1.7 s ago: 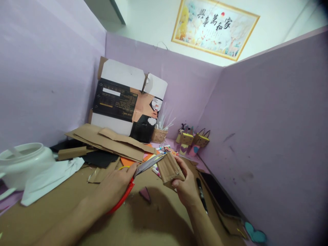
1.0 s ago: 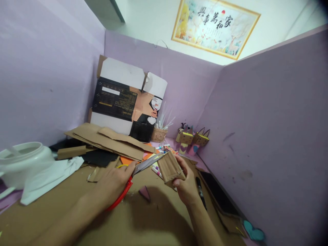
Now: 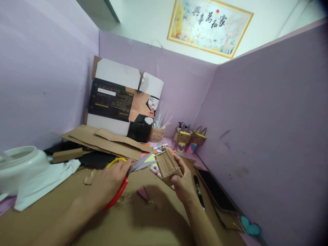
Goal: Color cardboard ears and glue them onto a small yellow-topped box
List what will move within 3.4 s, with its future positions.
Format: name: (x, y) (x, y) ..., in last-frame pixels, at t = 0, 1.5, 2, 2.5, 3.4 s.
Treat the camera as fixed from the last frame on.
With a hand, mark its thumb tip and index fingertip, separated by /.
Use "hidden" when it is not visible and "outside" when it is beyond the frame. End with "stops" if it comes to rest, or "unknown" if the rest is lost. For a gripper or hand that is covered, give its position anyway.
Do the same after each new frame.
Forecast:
small yellow-topped cardboard box: (168, 166) (165, 167) (147, 177) (147, 175) (147, 180)
right hand: (169, 178)/(171, 155) (171, 178)/(166, 157) (144, 193)/(149, 173) (162, 167)/(158, 161) (149, 193)/(154, 164)

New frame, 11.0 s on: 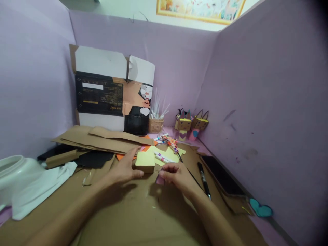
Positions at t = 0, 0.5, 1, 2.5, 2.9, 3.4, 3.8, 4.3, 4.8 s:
small yellow-topped cardboard box: (145, 162) (148, 173) (147, 167) (151, 174) stops
purple triangular cardboard ear: (160, 180) (162, 179) (163, 178) (154, 161) (154, 162) (152, 161) (156, 159) stops
left hand: (144, 171)/(143, 148) (147, 168)/(148, 161) (148, 174)/(143, 158) (144, 160)/(145, 154) (152, 162)/(155, 163) (148, 160)/(151, 165) (143, 156)/(146, 159) (141, 161)/(143, 160) (143, 163)/(145, 161)
right hand: (159, 173)/(159, 179) (155, 173)/(154, 159) (164, 167)/(165, 152) (159, 160)/(157, 161) (157, 162)/(154, 161) (156, 163)/(154, 161) (161, 159)/(161, 160) (163, 159)/(161, 159) (160, 163)/(158, 162)

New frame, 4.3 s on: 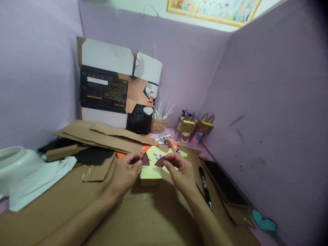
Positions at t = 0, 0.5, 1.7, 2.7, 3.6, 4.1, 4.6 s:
purple triangular cardboard ear: (145, 160) (146, 161) (145, 161) hidden hidden (134, 163) (134, 163)
purple triangular cardboard ear: (159, 163) (158, 163) (157, 163) (166, 161) (175, 154) (153, 178) (151, 188)
left hand: (142, 161)/(144, 160) (144, 164)/(145, 162) (143, 165)/(146, 164) (147, 187)/(148, 157) (150, 179)/(147, 156) (149, 179)/(153, 186) (142, 185)/(140, 197)
right hand: (164, 162)/(163, 161) (161, 165)/(159, 164) (160, 166)/(158, 164) (167, 163)/(169, 163) (181, 162)/(176, 153) (154, 178)/(158, 177) (151, 189)/(152, 192)

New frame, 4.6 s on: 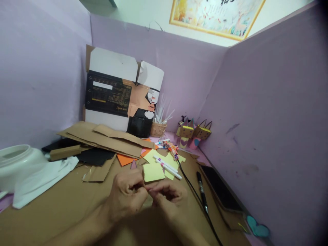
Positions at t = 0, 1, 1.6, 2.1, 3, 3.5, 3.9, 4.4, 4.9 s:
small yellow-topped cardboard box: (153, 174) (153, 175) (149, 177) (145, 172) (152, 182) (152, 172) (154, 172) (151, 178) (153, 177)
purple triangular cardboard ear: (150, 191) hidden hidden (162, 174) stops
left hand: (143, 186)/(140, 197) (117, 223)/(111, 219) (129, 179)/(138, 171) (145, 184)/(150, 164) (147, 190)/(147, 175) unknown
right hand: (151, 190)/(151, 192) (158, 181)/(164, 155) (147, 190)/(153, 165) (168, 169)/(171, 154) (157, 180)/(154, 168) (156, 180)/(152, 172) (160, 170)/(156, 169) (156, 172)/(153, 171) unknown

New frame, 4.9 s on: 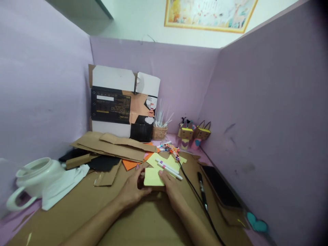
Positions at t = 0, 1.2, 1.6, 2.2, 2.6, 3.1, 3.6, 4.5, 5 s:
small yellow-topped cardboard box: (154, 179) (154, 190) (154, 190) (143, 171) (150, 181) (150, 181) (149, 178) stops
colorful patterned hot glue gun: (173, 151) (172, 150) (172, 151) (179, 147) (183, 156) (179, 169) (175, 173) (173, 175) (172, 176)
left hand: (152, 187)/(150, 167) (147, 205)/(153, 187) (147, 203)/(152, 187) (141, 181)/(141, 168) (145, 192)/(150, 173) (146, 192)/(150, 174) (145, 186)/(148, 172) (142, 185)/(146, 168) (143, 186)/(146, 166)

